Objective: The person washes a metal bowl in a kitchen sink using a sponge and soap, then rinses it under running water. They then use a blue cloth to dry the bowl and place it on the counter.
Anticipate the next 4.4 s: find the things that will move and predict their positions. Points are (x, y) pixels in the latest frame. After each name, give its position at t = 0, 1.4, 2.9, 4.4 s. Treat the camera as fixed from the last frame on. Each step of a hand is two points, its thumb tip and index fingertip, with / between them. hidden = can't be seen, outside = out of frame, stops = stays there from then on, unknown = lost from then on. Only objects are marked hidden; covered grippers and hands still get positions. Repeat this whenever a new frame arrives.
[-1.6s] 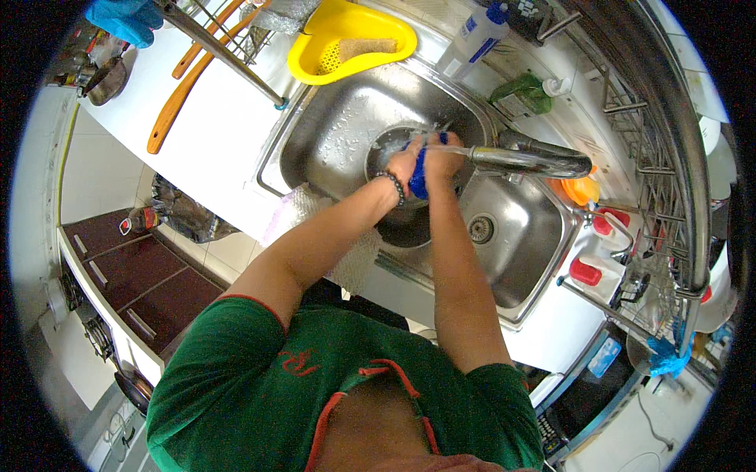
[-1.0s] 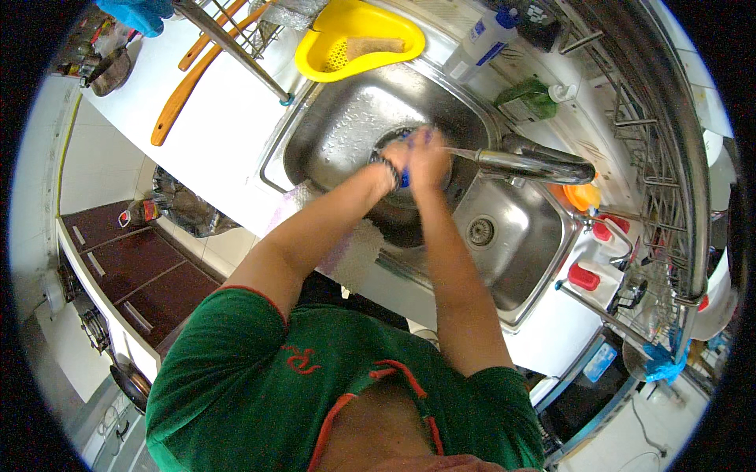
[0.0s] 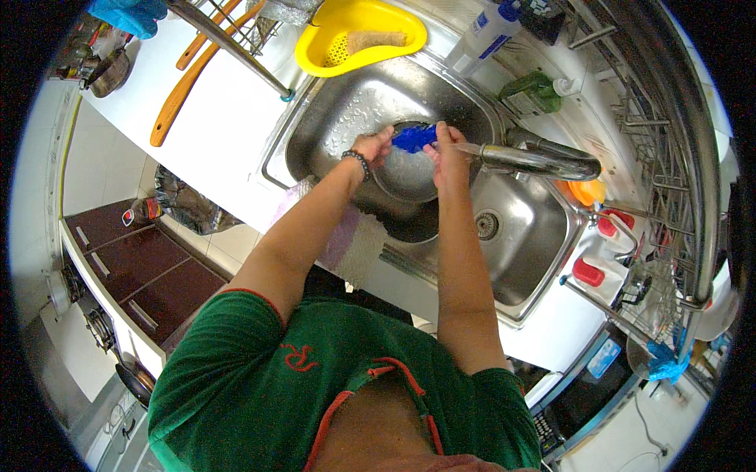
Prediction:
blue cloth: (415, 138) (425, 154) (383, 164) (425, 142)
left hand: (394, 126)/(396, 140) (390, 145)/(383, 146) (386, 126)/(403, 141) (412, 136)/(413, 126)
right hand: (443, 125)/(439, 130) (455, 119)/(452, 127) (375, 166)/(381, 162) (439, 165)/(451, 156)

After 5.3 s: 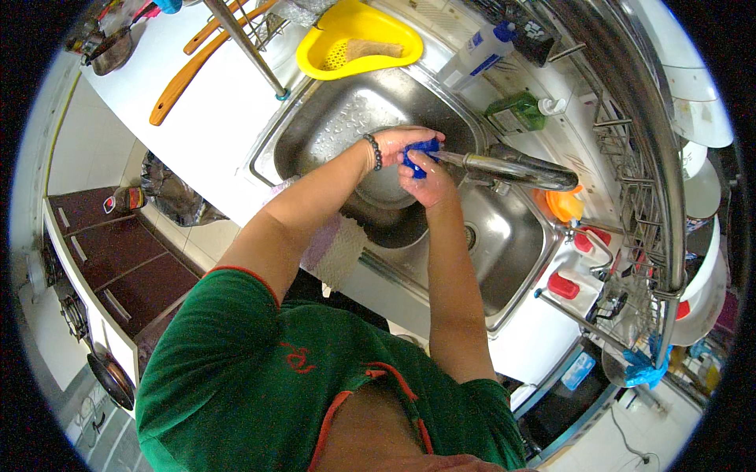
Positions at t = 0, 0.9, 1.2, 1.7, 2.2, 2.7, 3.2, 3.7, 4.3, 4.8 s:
blue cloth: (419, 156) (413, 200) (418, 202) (419, 204) (416, 178) (414, 141) (408, 150) (409, 146) (403, 153) (409, 159)
metal bowl: (390, 179) (389, 166) (394, 155) (398, 166) (383, 147) stops
white and purple striped cloth: (326, 242) (326, 242) (326, 242) (326, 242) (326, 242) (300, 225) (254, 186) stops
left hand: (433, 132)/(440, 140) (364, 169)/(354, 160) (369, 170)/(371, 174) (366, 171)/(366, 175) (350, 143)/(341, 129) (337, 246)/(346, 215) (321, 207)/(337, 176) (408, 128)/(420, 145) (385, 138)/(381, 136) (394, 160)/(397, 152)
right hand: (414, 153)/(410, 151) (413, 212)/(426, 192) (415, 212)/(430, 193) (415, 215)/(432, 193) (403, 186)/(424, 173) (418, 136)/(414, 134) (418, 133)/(413, 133) (407, 138)/(415, 137) (434, 136)/(438, 138) (440, 170)/(437, 166)

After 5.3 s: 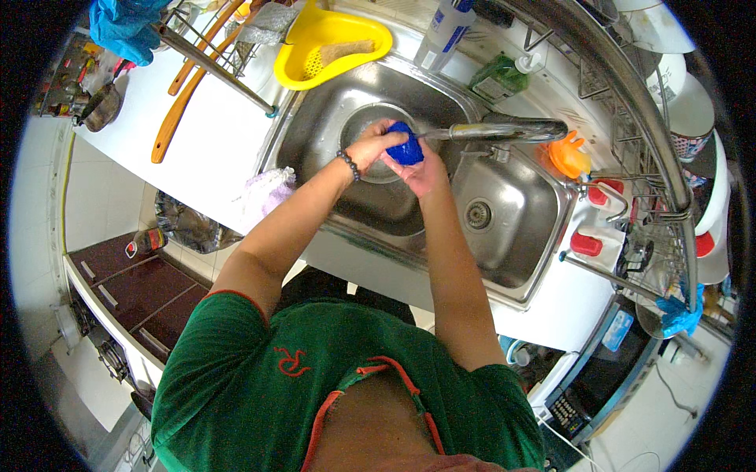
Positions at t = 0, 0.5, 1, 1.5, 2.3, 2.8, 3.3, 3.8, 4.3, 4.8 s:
blue cloth: (403, 144) (422, 141) (380, 145) (398, 178) (392, 174) (385, 187) (379, 198) (391, 195) (425, 255) (518, 333)
chrome faucet handle: (486, 151) (486, 151) (491, 131) (498, 141) stops
left hand: (405, 137)/(405, 130) (428, 130)/(428, 136) (388, 133)/(386, 136) (391, 155)/(395, 148) (406, 150)/(410, 145) (398, 159)/(394, 157) (389, 157)/(388, 154) (378, 168)/(381, 160) (394, 193)/(392, 189) (457, 231)/(450, 216)
right hand: (421, 138)/(405, 134) (443, 166)/(456, 150) (469, 129)/(474, 129) (394, 170)/(384, 164) (377, 183)/(386, 175) (389, 186)/(400, 167) (380, 190)/(391, 170) (418, 185)/(424, 172) (459, 207)/(461, 199) (594, 276)/(601, 274)

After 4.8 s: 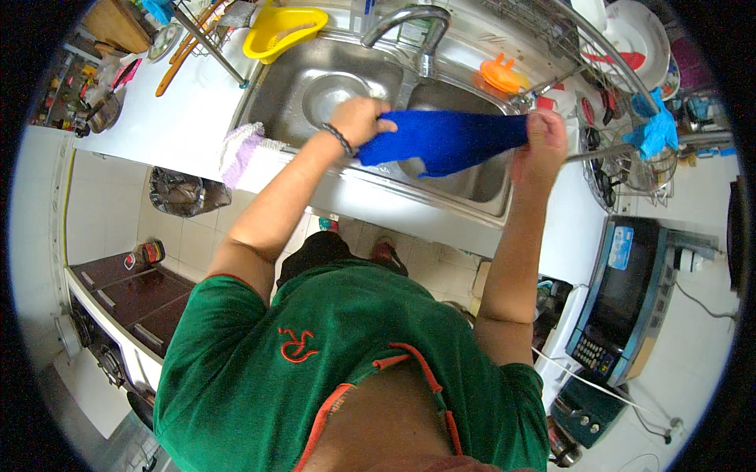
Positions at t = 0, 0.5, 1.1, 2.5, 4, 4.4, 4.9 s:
blue cloth: (442, 139) (472, 154) (463, 189) (400, 189) stops
metal bowl: (335, 100) (335, 100) (335, 100) (335, 100) (313, 75) (317, 102) (305, 104)
white and purple striped cloth: (244, 153) (244, 153) (244, 153) (297, 113) (308, 177) stops
left hand: (393, 127)/(385, 117) (415, 115)/(410, 104) (404, 203)/(405, 193) (270, 143)/(275, 135) (304, 86)/(315, 65) (290, 117)/(285, 119) (296, 105)/(295, 115)
right hand: (527, 115)/(533, 111) (540, 167)/(539, 167) (527, 245)/(526, 241) (356, 139)/(347, 134) (375, 160)/(378, 159) (373, 158)/(376, 156) (347, 101)/(335, 97)

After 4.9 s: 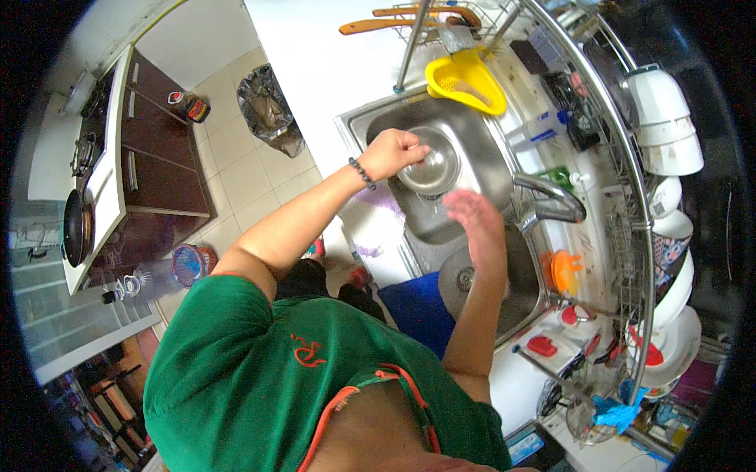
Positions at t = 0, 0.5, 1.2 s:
metal bowl: (430, 163) (427, 158) (426, 202)
left hand: (424, 158)/(415, 164) (295, 235)/(301, 222) (275, 226)/(280, 220)
right hand: (465, 205)/(458, 190) (434, 185)/(433, 191) (458, 229)/(456, 234)

